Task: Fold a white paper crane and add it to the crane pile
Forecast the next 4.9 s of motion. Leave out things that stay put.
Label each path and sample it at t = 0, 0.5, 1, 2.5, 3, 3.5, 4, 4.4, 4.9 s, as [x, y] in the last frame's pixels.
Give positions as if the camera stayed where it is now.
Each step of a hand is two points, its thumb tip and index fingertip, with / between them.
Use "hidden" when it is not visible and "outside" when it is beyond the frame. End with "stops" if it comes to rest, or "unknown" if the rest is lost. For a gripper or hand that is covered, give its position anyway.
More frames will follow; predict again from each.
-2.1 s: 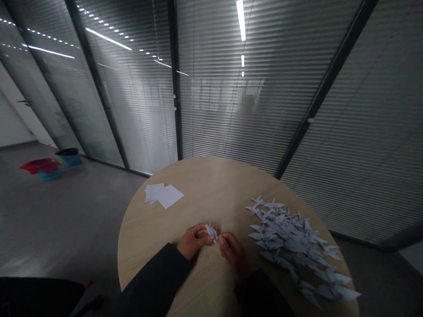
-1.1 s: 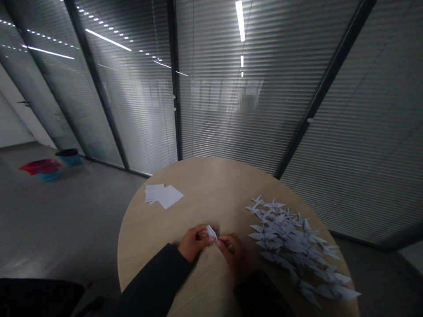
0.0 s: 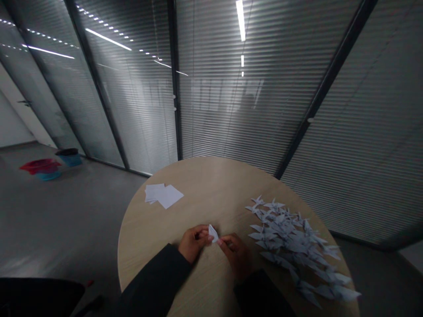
left hand: [216, 238]/[215, 232] [216, 237]/[216, 232] [214, 236]/[215, 225] [216, 239]/[214, 235] [216, 239]/[209, 231] [214, 237]/[208, 228] [213, 232]/[207, 235] [210, 227]/[212, 237] [218, 240]/[217, 234]
right hand: [220, 239]/[220, 244] [218, 241]/[217, 241] [217, 242]/[216, 239] [218, 242]/[221, 244] [220, 240]/[218, 237] [220, 242]/[213, 238] [217, 244]/[211, 240] [217, 245]/[212, 242] [225, 237]/[220, 237]

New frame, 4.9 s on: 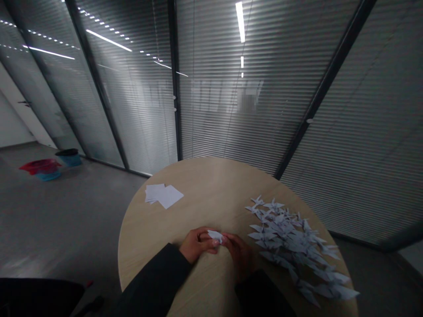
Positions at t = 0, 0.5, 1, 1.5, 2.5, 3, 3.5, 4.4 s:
white paper crane: [215, 236] [214, 237] [210, 233] [211, 231] [216, 237] [215, 239] [214, 242] [214, 245]
left hand: [218, 239]/[217, 234] [216, 237]/[216, 239] [213, 234]/[214, 234] [212, 231]/[214, 233] [214, 235]/[216, 234] [216, 235]/[217, 237] [213, 232]/[215, 242] [217, 238]/[214, 240]
right hand: [224, 237]/[220, 237] [223, 240]/[217, 234] [221, 242]/[213, 232] [219, 244]/[212, 236] [217, 242]/[216, 245] [216, 243]/[216, 250] [215, 246]/[216, 252] [213, 248]/[215, 253]

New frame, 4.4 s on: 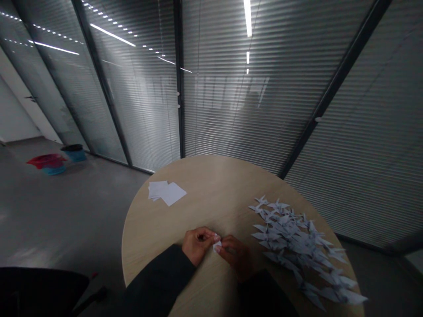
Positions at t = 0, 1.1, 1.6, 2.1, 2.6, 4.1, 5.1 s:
white paper crane: [217, 244] [215, 243] [215, 243] [212, 239] [220, 232] stops
left hand: [221, 237]/[217, 239] [216, 232]/[216, 239] [216, 230]/[213, 239] [214, 226]/[211, 234] [221, 234]/[216, 241] [217, 229]/[215, 231] [217, 234]/[215, 228]
right hand: [216, 247]/[218, 252] [213, 248]/[215, 252] [214, 245]/[218, 253] [216, 244]/[215, 249] [224, 238]/[223, 247] [228, 241]/[221, 240] [227, 240]/[222, 239]

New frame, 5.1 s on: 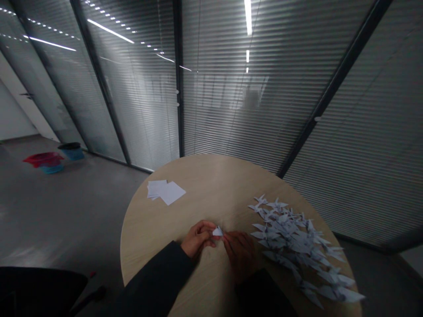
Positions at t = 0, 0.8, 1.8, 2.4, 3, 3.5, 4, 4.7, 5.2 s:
right hand: [227, 239]/[221, 238] [224, 239]/[219, 238] [231, 235]/[226, 239] [227, 239]/[224, 241] [214, 245]/[222, 237] [224, 241]/[221, 238] [221, 239]/[219, 242] [224, 238]/[225, 250] [227, 241]/[226, 253]

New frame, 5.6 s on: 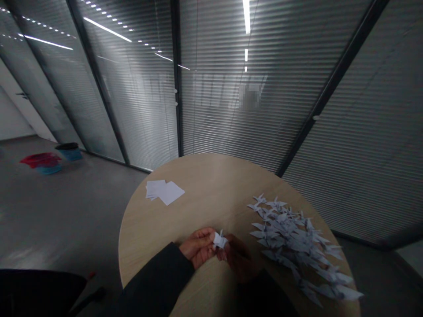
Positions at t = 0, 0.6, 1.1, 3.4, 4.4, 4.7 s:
right hand: [225, 244]/[222, 255] [228, 248]/[223, 258] [229, 240]/[226, 251] [229, 234]/[224, 234] stops

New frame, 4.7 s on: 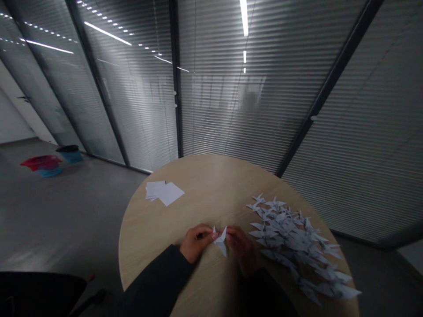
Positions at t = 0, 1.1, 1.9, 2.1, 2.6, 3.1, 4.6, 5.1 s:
white paper crane: [220, 240] [217, 243] [213, 248] [213, 248] [212, 245] [210, 241] stops
right hand: [228, 234]/[223, 235] [226, 239]/[223, 235] [226, 239]/[222, 236] [226, 239]/[222, 237] [224, 240]/[218, 236] [225, 238]/[222, 239] [224, 238]/[220, 249] [224, 239]/[222, 248]

